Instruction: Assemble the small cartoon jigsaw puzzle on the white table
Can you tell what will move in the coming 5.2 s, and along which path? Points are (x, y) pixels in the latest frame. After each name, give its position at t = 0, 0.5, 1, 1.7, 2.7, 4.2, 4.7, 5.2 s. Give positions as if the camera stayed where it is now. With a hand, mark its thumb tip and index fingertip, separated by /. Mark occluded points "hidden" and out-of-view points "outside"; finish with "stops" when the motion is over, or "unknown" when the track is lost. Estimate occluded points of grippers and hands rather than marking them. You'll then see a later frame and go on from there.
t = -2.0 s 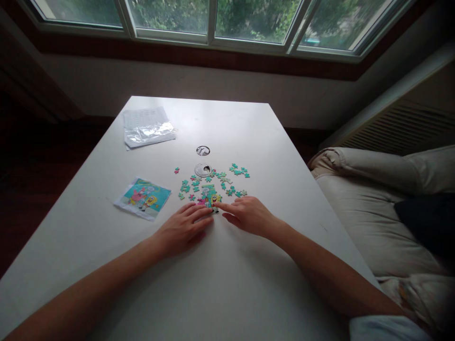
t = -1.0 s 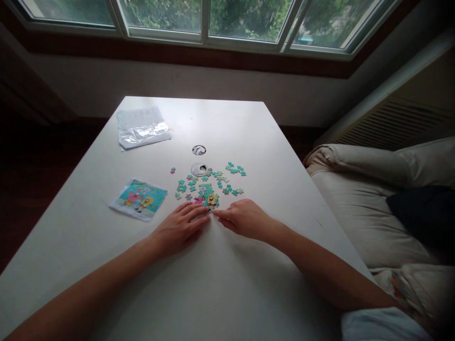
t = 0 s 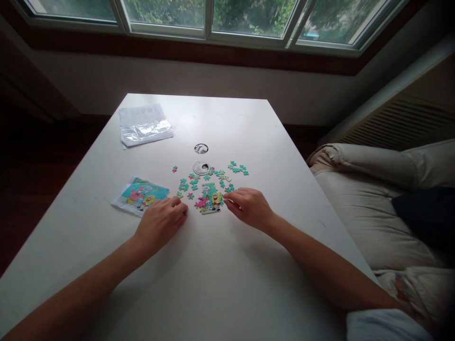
yellowish edge puzzle piece: (186, 214) (187, 215) (188, 215) hidden (194, 209) (196, 211) (196, 211) hidden
left hand: (182, 215)/(185, 215) (181, 214)/(185, 215) (186, 217)/(189, 216) (185, 213)/(185, 212) (198, 211)/(198, 211) (196, 216)/(201, 208) (193, 215)/(197, 214) (197, 214)/(199, 209)
right hand: (226, 201)/(226, 202) (226, 201)/(226, 203) (224, 203)/(224, 204) (224, 204)/(224, 205) (217, 209)/(217, 211) (215, 213)/(208, 205) stops

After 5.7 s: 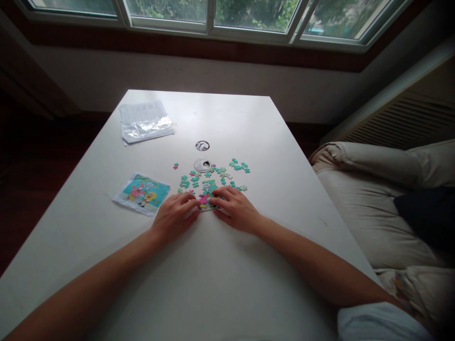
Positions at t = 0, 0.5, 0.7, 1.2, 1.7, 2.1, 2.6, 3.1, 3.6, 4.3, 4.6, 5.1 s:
pink and teal puzzle piece: (192, 191) (192, 191) (192, 191) (192, 191) (192, 191) (192, 191) (192, 191) (192, 191) (192, 191) (191, 193) (192, 197) (191, 200)
left hand: (198, 209)/(200, 206) (195, 217)/(203, 213) (196, 218)/(203, 213) (193, 212)/(196, 212) (193, 209)/(191, 211) (196, 213)/(199, 210) (196, 214)/(201, 211) (197, 218)/(201, 213) (200, 219)/(200, 217) (191, 195)/(191, 191) (188, 198)/(192, 195) (187, 203)/(192, 199)

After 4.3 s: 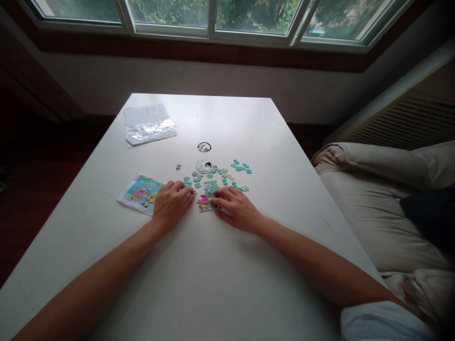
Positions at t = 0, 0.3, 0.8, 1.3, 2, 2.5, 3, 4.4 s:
left hand: (193, 195)/(193, 192) (191, 198)/(194, 195) (190, 203)/(195, 199) (189, 202)/(193, 199) (178, 169)/(180, 162) (178, 166)/(179, 166) (175, 166)/(176, 167) (179, 163)/(181, 163)
right hand: (218, 211)/(211, 203) (218, 211)/(211, 203) (218, 211)/(211, 203) (218, 211)/(211, 203) (219, 211)/(212, 203) (219, 211)/(211, 203) (218, 211)/(211, 203) (223, 188)/(220, 186)

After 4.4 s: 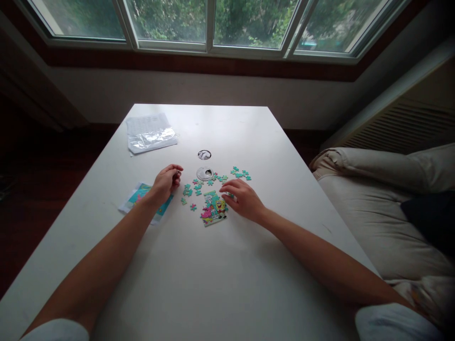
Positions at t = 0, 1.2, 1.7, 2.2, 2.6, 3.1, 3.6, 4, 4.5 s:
pale pink and green puzzle piece: (215, 175) (214, 175) (214, 175) (199, 201) (197, 205) (195, 203) (197, 201) stops
left hand: (179, 172)/(181, 171) (179, 173)/(182, 170) (183, 174)/(185, 170) (209, 241)/(214, 231) (206, 237)/(207, 232) (206, 236)/(204, 236) (192, 206)/(192, 208) (190, 203)/(191, 206) (193, 206)/(193, 210)
right hand: (223, 195)/(220, 194) (217, 178)/(214, 175) (218, 178)/(215, 177) (204, 204)/(200, 203) (200, 206)/(197, 208) (198, 204)/(197, 207) (200, 201)/(200, 202) stops

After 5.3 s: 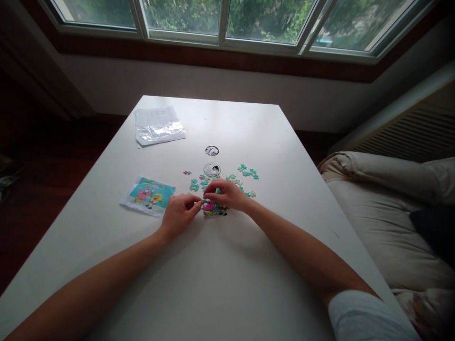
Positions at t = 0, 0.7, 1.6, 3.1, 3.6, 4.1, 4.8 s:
left hand: (202, 202)/(203, 205) (203, 209)/(201, 210) stops

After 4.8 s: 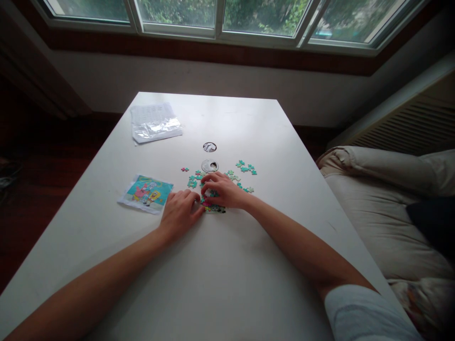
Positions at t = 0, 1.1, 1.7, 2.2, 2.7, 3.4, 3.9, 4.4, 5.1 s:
teal puzzle piece with bright pink end: (185, 170) (185, 170) (185, 170) (186, 169) (186, 169) (185, 170) (203, 180) (206, 192) (207, 194)
left hand: (203, 207)/(199, 204) (195, 200)/(195, 199) (183, 174)/(186, 170) (183, 169)/(184, 169) (185, 169)/(185, 169) (184, 171)/(184, 170) (201, 182)/(202, 182) (206, 193)/(205, 193) (207, 195)/(207, 195)
right hand: (206, 200)/(204, 196) (205, 187)/(205, 189) (245, 169)/(243, 172) (260, 164)/(256, 167) (254, 167)/(250, 170) (250, 169)/(248, 173) (243, 177)/(240, 180) (234, 188)/(231, 191) (232, 188)/(230, 191)

